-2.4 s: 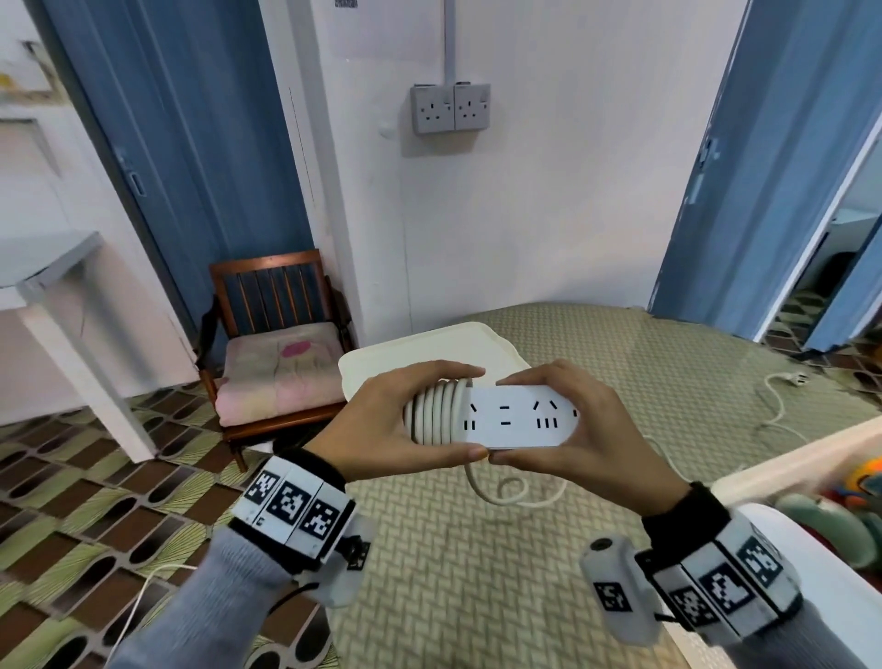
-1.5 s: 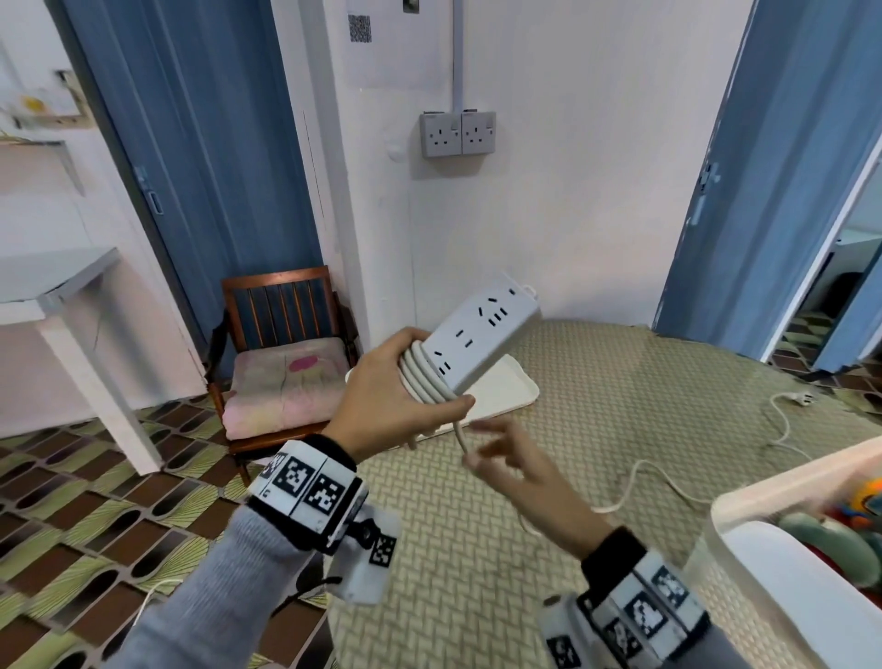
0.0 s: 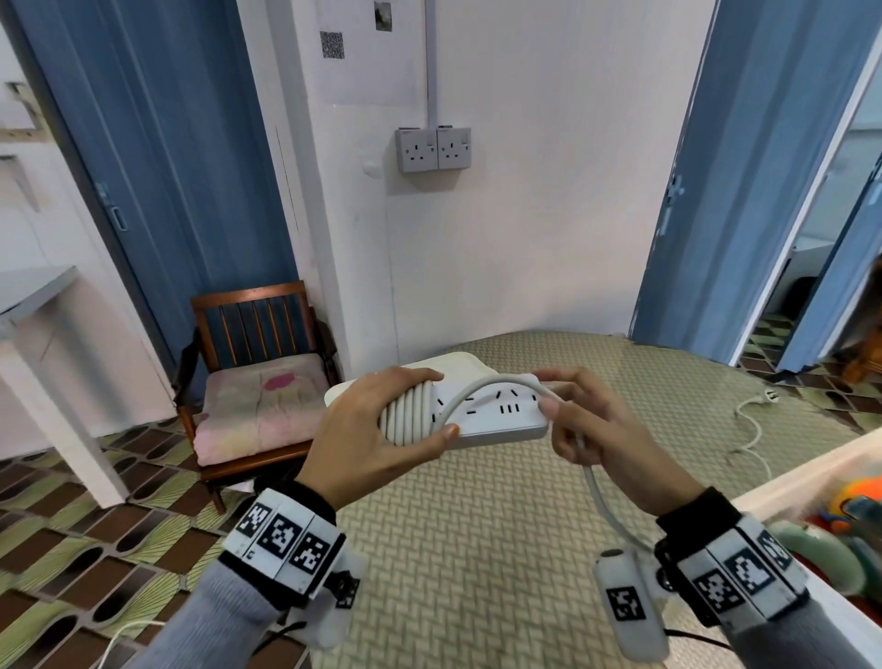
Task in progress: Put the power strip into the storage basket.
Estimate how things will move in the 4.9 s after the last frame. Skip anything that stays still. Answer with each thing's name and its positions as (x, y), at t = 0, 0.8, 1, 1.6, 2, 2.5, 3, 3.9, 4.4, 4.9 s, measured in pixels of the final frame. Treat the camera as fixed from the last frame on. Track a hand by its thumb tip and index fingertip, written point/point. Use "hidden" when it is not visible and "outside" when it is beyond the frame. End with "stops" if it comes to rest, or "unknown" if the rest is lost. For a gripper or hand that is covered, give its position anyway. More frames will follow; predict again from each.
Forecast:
white power strip with cord: (441, 411) (437, 371) (457, 405) (465, 409) (448, 404) (411, 326) (463, 395) (452, 386) (421, 337) (474, 396)
left hand: (455, 431)/(442, 381) (465, 412)/(436, 342) (514, 439)/(480, 369) (502, 450)/(483, 379) (469, 440)/(461, 367) (457, 365)/(420, 294) (520, 427)/(491, 357) (485, 414)/(476, 307) (468, 365)/(426, 310) (526, 436)/(489, 366)
right hand: (536, 398)/(532, 386) (503, 429)/(485, 421) (513, 366)/(505, 364) (518, 394)/(522, 374) (548, 362)/(548, 348) (495, 453)/(482, 423) (522, 349)/(509, 346) (534, 371)/(527, 354) (509, 445)/(504, 429) (520, 368)/(524, 361)

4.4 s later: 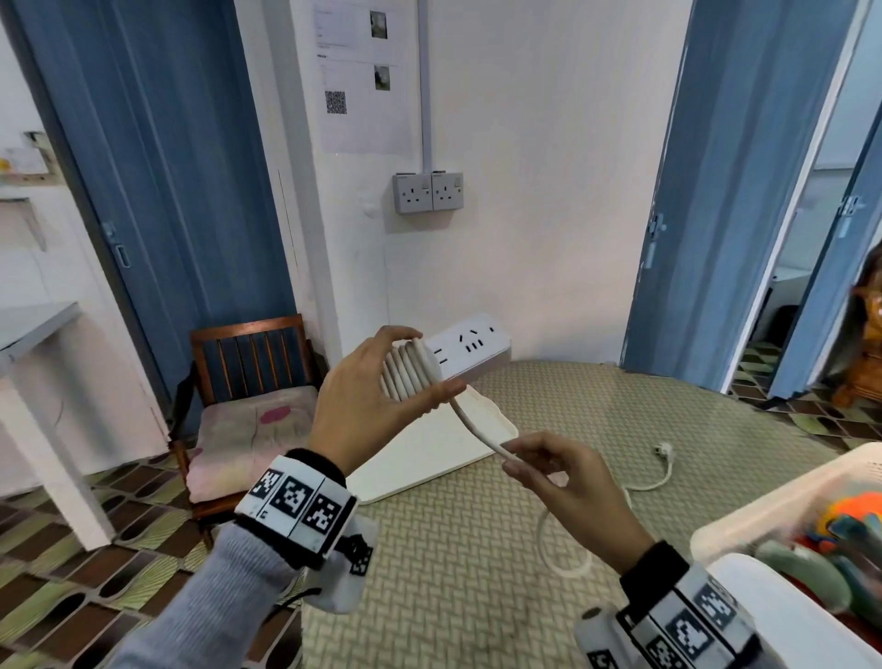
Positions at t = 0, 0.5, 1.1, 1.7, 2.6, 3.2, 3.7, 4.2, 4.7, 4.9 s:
white power strip with cord: (420, 366) (470, 420) (438, 412) (461, 386) (473, 418) (462, 417) (412, 374) (460, 427) (459, 438) (434, 441)
left hand: (463, 391)/(424, 341) (518, 456)/(483, 392) (481, 449)/(458, 385) (500, 408)/(483, 344) (526, 452)/(491, 381) (493, 436)/(485, 347) (460, 393)/(427, 339) (507, 458)/(481, 396) (498, 470)/(473, 405) (472, 472)/(455, 405)
right hand: (504, 467)/(499, 452) (511, 393)/(515, 387) (554, 403)/(547, 381) (486, 433)/(485, 423) (521, 386)/(508, 387) (533, 390)/(532, 374) (511, 463)/(504, 455) (494, 400)/(500, 385) (517, 407)/(516, 392) (551, 421)/(545, 397)

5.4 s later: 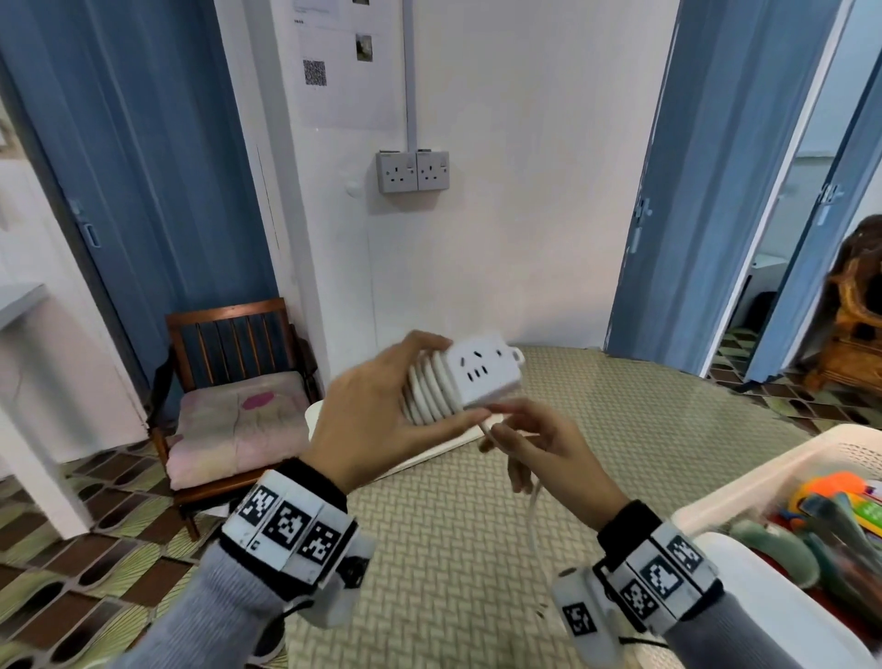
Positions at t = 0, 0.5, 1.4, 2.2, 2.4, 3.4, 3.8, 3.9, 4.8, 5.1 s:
white power strip with cord: (434, 386) (439, 378) (430, 411) (412, 362) (401, 368) (504, 460) (680, 507) (802, 542) outside outside
left hand: (484, 423)/(455, 350) (495, 432)/(448, 346) (474, 431)/(440, 385) (456, 375)/(421, 333) (450, 390)/(410, 336) (505, 404)/(504, 395) (575, 418)/(633, 417) (669, 446)/(718, 434) (751, 547)/(709, 486) (749, 547)/(710, 489)
right hand: (494, 428)/(484, 416) (522, 433)/(506, 427) (557, 435)/(534, 436) (495, 426)/(483, 432) (493, 459)/(479, 446) (560, 411)/(550, 377) (620, 494)/(679, 456) (730, 517)/(793, 479) outside/(864, 619) outside/(843, 605)

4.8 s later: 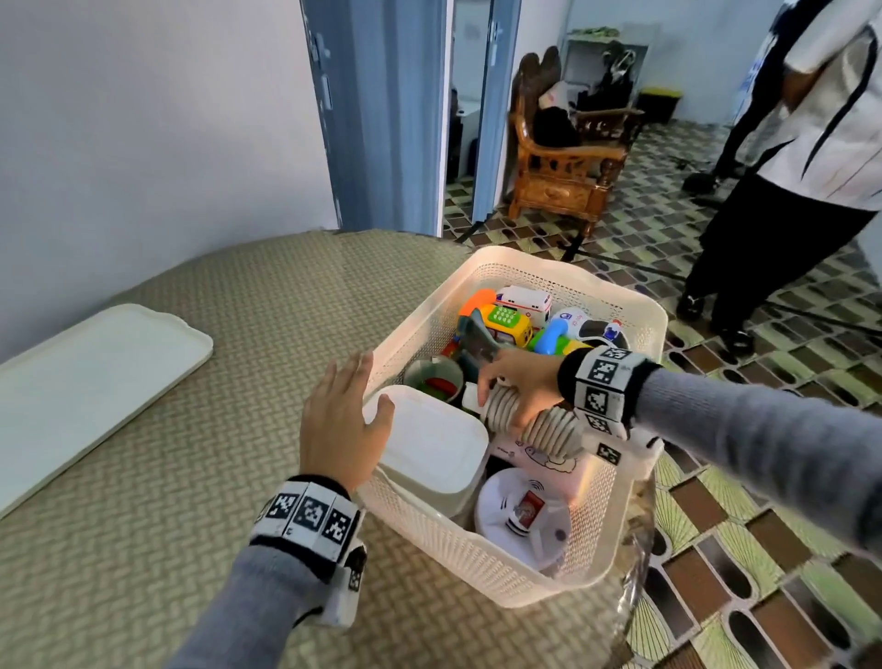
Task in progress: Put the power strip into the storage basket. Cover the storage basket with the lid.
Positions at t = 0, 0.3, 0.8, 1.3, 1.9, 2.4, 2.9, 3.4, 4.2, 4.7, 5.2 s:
white power strip with cord: (540, 423) (535, 429) (544, 443) stops
white tray-like lid: (69, 397) (69, 397) (69, 397) (69, 397) (69, 397) (38, 418) (21, 461) (21, 455) (198, 369) (436, 436) (453, 387)
left hand: (384, 400)/(367, 351) (385, 399)/(368, 354) (319, 419)/(320, 393) (23, 531)/(30, 508) outside outside outside outside outside (234, 458)/(203, 421) (288, 425)/(249, 398)
right hand: (511, 431)/(485, 404) (513, 434)/(473, 401) (472, 382)/(460, 351) (155, 472)/(146, 476) (65, 492)/(62, 477) (61, 497)/(55, 494) outside (202, 407)/(230, 394) (438, 389)/(446, 360) (726, 488)/(705, 459) (681, 396)/(664, 379)

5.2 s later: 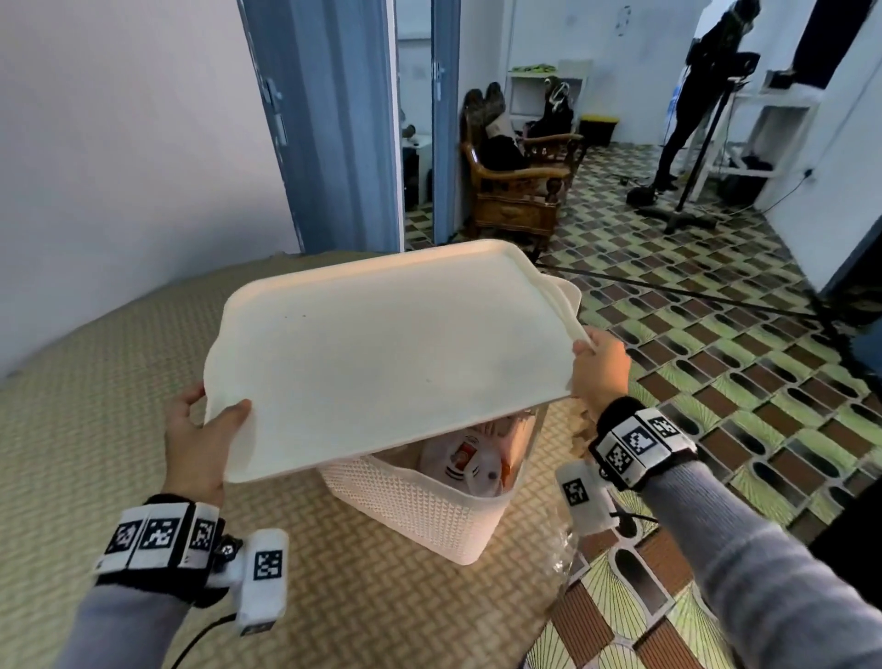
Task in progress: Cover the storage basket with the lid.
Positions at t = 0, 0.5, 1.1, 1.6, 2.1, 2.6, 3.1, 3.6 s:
white tray-like lid: (393, 356) (401, 334) (448, 347) (476, 342) (511, 318) (486, 309) (362, 280) (324, 276)
cream perforated storage basket: (441, 483) (441, 483) (441, 483) (441, 483) (441, 483) (434, 485) (334, 442) (307, 424)
left hand: (247, 399)/(211, 381) (273, 400)/(243, 383) (376, 460)/(335, 448) (423, 462)/(381, 447) (577, 391)/(507, 385) (539, 396)/(520, 405) (392, 346)/(367, 338) (344, 339)/(315, 320)
right hand: (585, 348)/(573, 338) (551, 299)/(540, 291) (541, 285)/(535, 286) (550, 277)/(532, 277) (576, 320)/(541, 310) (555, 329)/(534, 321) (433, 298)/(409, 283) (399, 290)/(374, 272)

